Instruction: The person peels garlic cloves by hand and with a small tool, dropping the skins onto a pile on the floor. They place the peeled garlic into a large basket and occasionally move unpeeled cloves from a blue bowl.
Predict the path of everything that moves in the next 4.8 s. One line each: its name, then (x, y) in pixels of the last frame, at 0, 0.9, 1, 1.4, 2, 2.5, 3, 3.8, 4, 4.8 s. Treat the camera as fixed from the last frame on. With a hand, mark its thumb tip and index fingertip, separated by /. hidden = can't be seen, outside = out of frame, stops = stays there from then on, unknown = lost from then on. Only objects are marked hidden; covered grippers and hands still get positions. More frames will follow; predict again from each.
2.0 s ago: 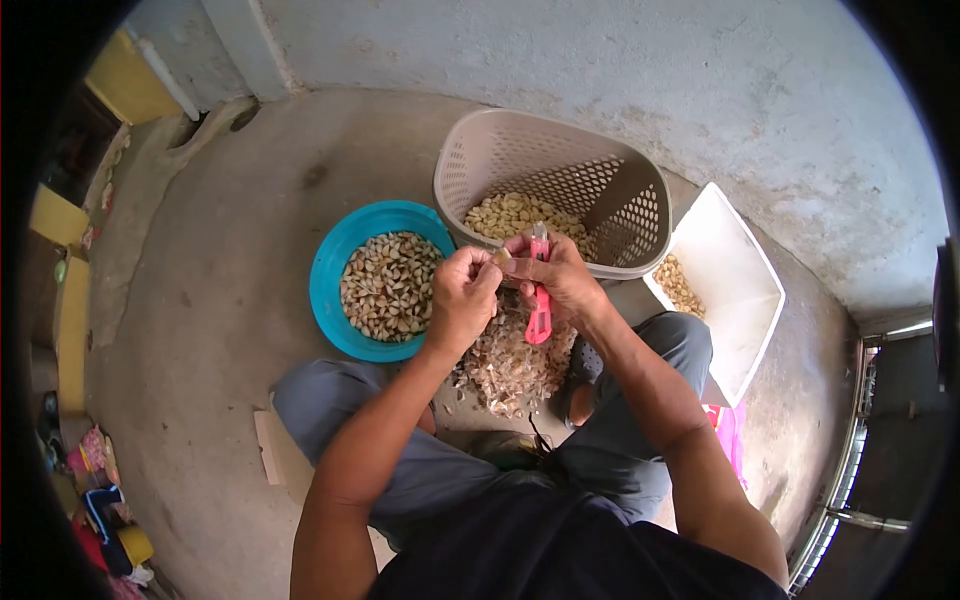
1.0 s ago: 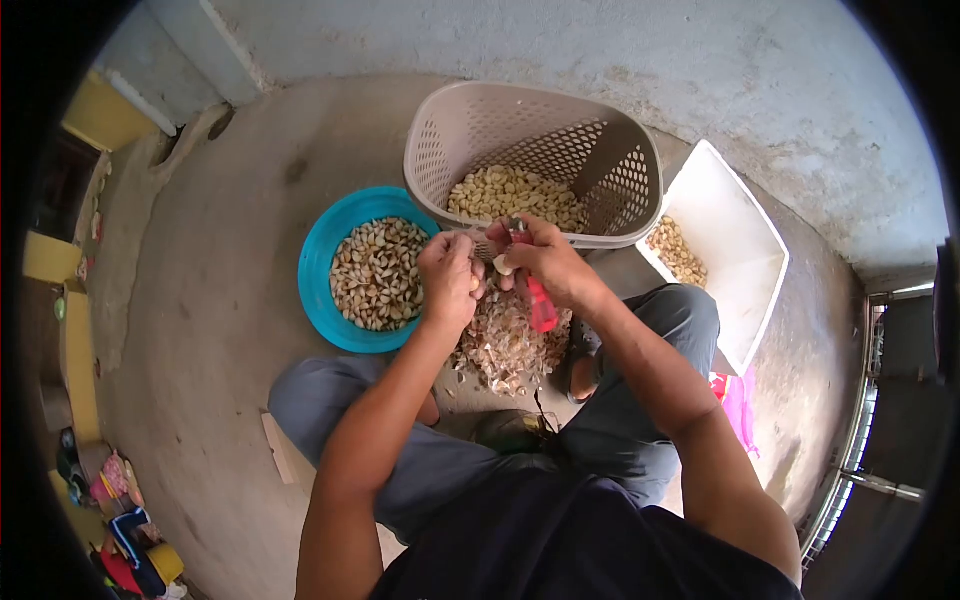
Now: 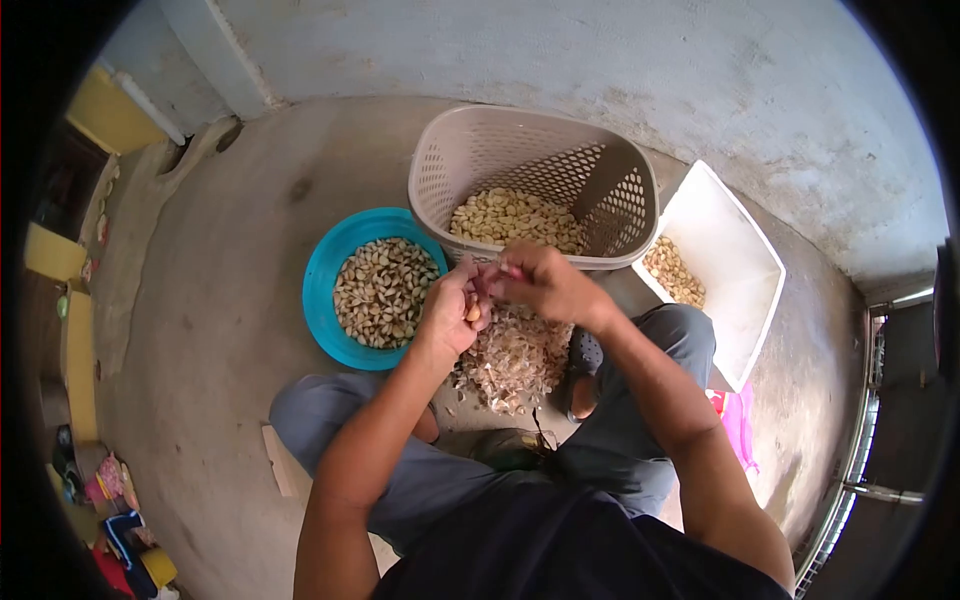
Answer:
red utility knife: (513, 273) (522, 263) (523, 264) (519, 259) (517, 262) (521, 269) (520, 274) (518, 283) (530, 281) (521, 306)
garlic clove: (480, 285) (482, 273) (482, 263) (485, 263) (488, 264) (491, 270) (482, 276) (483, 270) (495, 269) (485, 268)
handful of unpeeled garlic cloves: (474, 310) (467, 301) (464, 298) (462, 294) (464, 297) (465, 301) (463, 302) (460, 302) hidden hidden
left hand: (464, 256)/(489, 268) (473, 259)/(485, 265) (471, 255)/(480, 262) (472, 254)/(479, 256) (469, 263)/(482, 260) (478, 264)/(488, 265) (475, 273)/(479, 272) (470, 264)/(479, 269) (483, 266)/(491, 269) (475, 273)/(480, 275)
right hand: (503, 290)/(494, 267) (496, 269)/(496, 248) (496, 266)/(493, 245) (496, 262)/(501, 250) (490, 274)/(515, 261) (490, 288)/(519, 265) (477, 289)/(503, 283) (497, 307)/(499, 273) (498, 285)/(497, 269) (496, 255)/(490, 267)

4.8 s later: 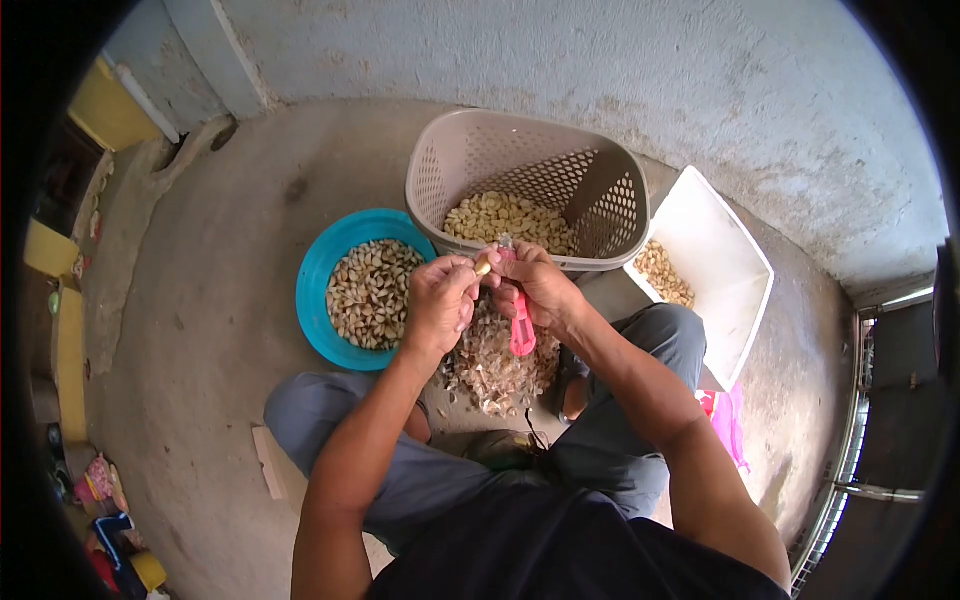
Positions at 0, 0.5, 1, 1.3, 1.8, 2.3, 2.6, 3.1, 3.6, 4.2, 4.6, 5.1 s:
red utility knife: (518, 303) (523, 300) (540, 281) (568, 233) (537, 248) (502, 264) (506, 257) (494, 255) (491, 261) (486, 268) (483, 273) (504, 260)
garlic clove: hidden hidden hidden hidden hidden (474, 273) (457, 262) (473, 256) (463, 267) (462, 277) (461, 266) (475, 264)
left hand: (472, 271)/(477, 273) (479, 270)/(482, 272) (436, 258)/(441, 261) (490, 281)/(484, 287) (457, 256)/(482, 278) (459, 258)/(475, 267) (443, 248)/(454, 256) (458, 253)/(471, 255) (454, 257)/(468, 262) (452, 260)/(467, 266) (446, 258)/(460, 261) (464, 253)/(471, 262)
right hand: (494, 253)/(487, 264) (483, 265)/(485, 273) (501, 260)/(491, 252) (539, 214)/(541, 202) (476, 297)/(483, 287) (489, 278)/(489, 268) (494, 266)/(494, 253) (475, 264)/(491, 260) (467, 269)/(487, 265) (470, 288)/(491, 273) (477, 286)/(483, 260) (484, 272)/(490, 261)

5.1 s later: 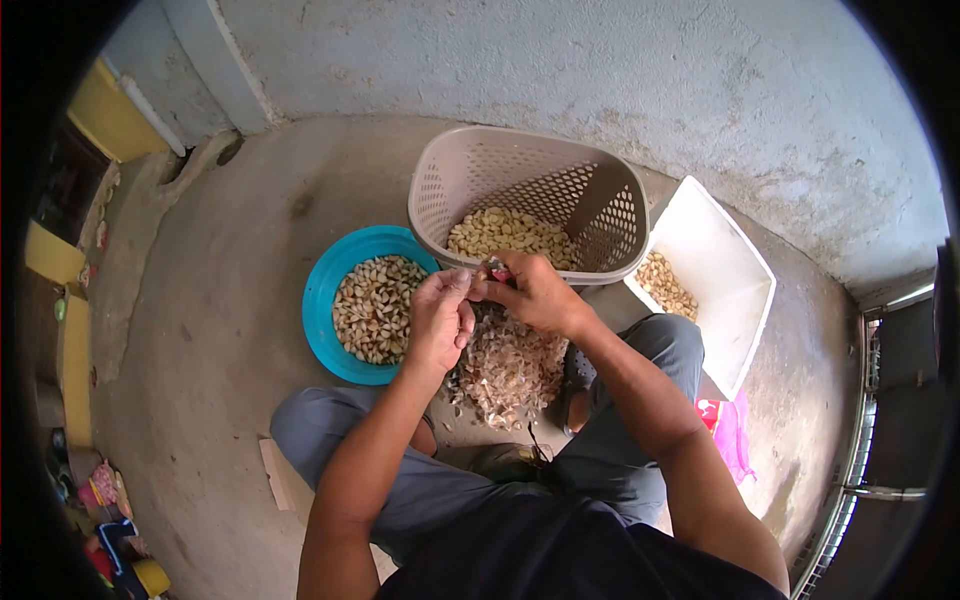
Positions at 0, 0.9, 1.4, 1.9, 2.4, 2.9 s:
red utility knife: (504, 276) (521, 296) (524, 289) (527, 293) (528, 302) (512, 320)
left hand: (465, 270)/(472, 278) (459, 277)/(465, 284) (479, 276)/(485, 285) (482, 282)/(488, 286) (477, 289)/(480, 294) (468, 282)/(474, 287)
right hand: (484, 288)/(490, 277) (486, 280)/(483, 272) (490, 285)/(495, 276) (490, 289)/(504, 285) (492, 277)/(495, 277) (487, 268)/(480, 273)

